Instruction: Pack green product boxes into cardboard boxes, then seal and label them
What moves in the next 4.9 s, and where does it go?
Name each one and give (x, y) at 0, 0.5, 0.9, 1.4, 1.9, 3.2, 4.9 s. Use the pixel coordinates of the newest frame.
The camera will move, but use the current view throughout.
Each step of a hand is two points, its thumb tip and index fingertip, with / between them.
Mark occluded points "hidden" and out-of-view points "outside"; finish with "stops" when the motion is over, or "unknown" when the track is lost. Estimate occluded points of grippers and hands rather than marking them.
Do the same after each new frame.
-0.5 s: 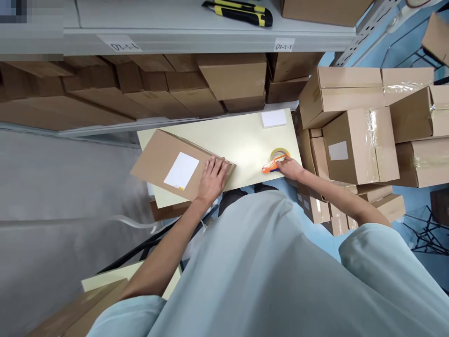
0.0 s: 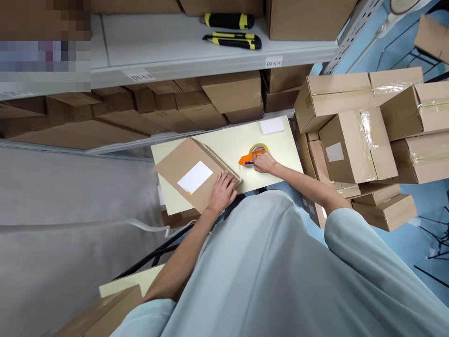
small labeled cardboard box: (196, 175) (193, 178) (187, 181) (173, 184) (173, 184) (194, 175) (194, 176)
orange and blue tape dispenser: (253, 156) (246, 165) (234, 123) (131, 9) (140, 12) hidden (142, 17)
left hand: (234, 189)/(239, 183) (236, 185)/(239, 187) (234, 174)/(236, 171) (186, 73)/(158, 34) (197, 142)/(190, 129) (228, 181)/(226, 172) (174, 195)/(194, 189)
right hand: (256, 164)/(256, 158) (241, 170)/(246, 167) (232, 127)/(243, 122) (139, 20)/(142, 9) (143, 19)/outside (234, 174)/(234, 174) (214, 182)/(219, 171)

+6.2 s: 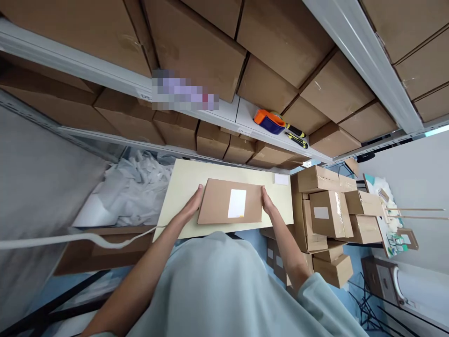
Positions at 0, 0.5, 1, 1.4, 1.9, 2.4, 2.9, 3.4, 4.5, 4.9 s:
small labeled cardboard box: (232, 202) (231, 201) (240, 195) (239, 198) stops
left hand: (203, 184)/(212, 190) (206, 174)/(216, 182) (219, 192)/(209, 186) (234, 193)/(206, 184) (239, 201)/(236, 187) (222, 192)/(206, 181) (215, 191)/(206, 185) stops
right hand: (263, 186)/(253, 190) (267, 182)/(251, 189) (266, 191)/(263, 188) (253, 193)/(266, 185) (248, 202)/(248, 190) (260, 192)/(266, 185) (260, 191)/(262, 188) stops

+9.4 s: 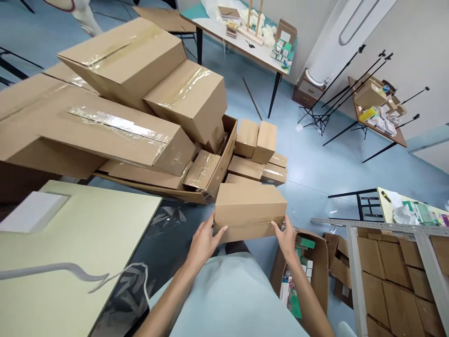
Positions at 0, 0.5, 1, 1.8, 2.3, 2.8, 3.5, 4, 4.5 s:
small labeled cardboard box: (249, 212) (257, 201) (252, 195) (240, 191) (234, 184) (234, 182) (239, 185) stops
left hand: (223, 226)/(218, 211) (230, 190)/(229, 180) (229, 173)/(225, 165) (243, 164)/(236, 163) (240, 159)/(234, 156) unknown
right hand: (274, 221)/(279, 213) (274, 200)/(280, 198) (268, 183)/(271, 183) unknown

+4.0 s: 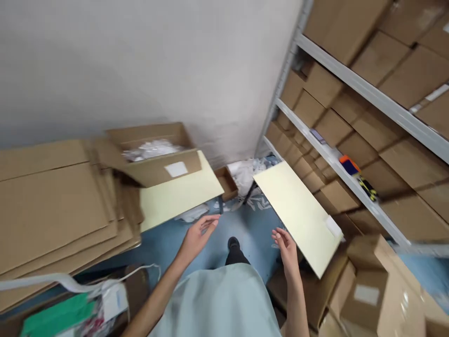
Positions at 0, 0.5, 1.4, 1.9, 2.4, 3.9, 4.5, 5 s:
green product box: hidden outside outside outside outside outside outside (195, 249)
left hand: (217, 223)/(218, 222) (102, 308)/(119, 312) unknown
right hand: (278, 234)/(275, 231) (214, 216)/(212, 214) unknown

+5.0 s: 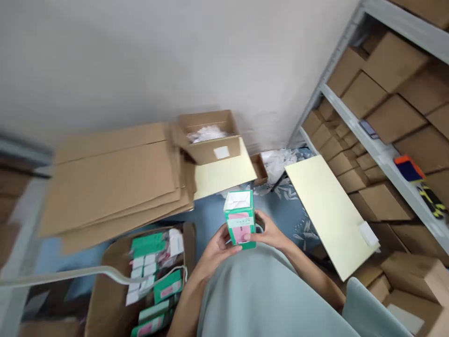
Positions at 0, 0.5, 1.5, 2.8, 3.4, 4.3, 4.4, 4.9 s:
green product box: (240, 220) (307, 185) (354, 185) (359, 163) (361, 172) (372, 218) (373, 223) (379, 236)
left hand: (242, 245)/(239, 223) (296, 193)/(292, 182) (346, 180)/(338, 178) (370, 147)/(364, 154) (374, 158)/(367, 161) (407, 207)/(397, 205) (410, 216)/(401, 213) (406, 223)/(408, 226)
right hand: (242, 243)/(244, 217) (315, 184)/(324, 174) (368, 181)/(372, 186) (347, 160)/(369, 159) (350, 168)/(372, 168) (367, 211)/(387, 219) (368, 216)/(388, 225) (376, 228)/(394, 240)

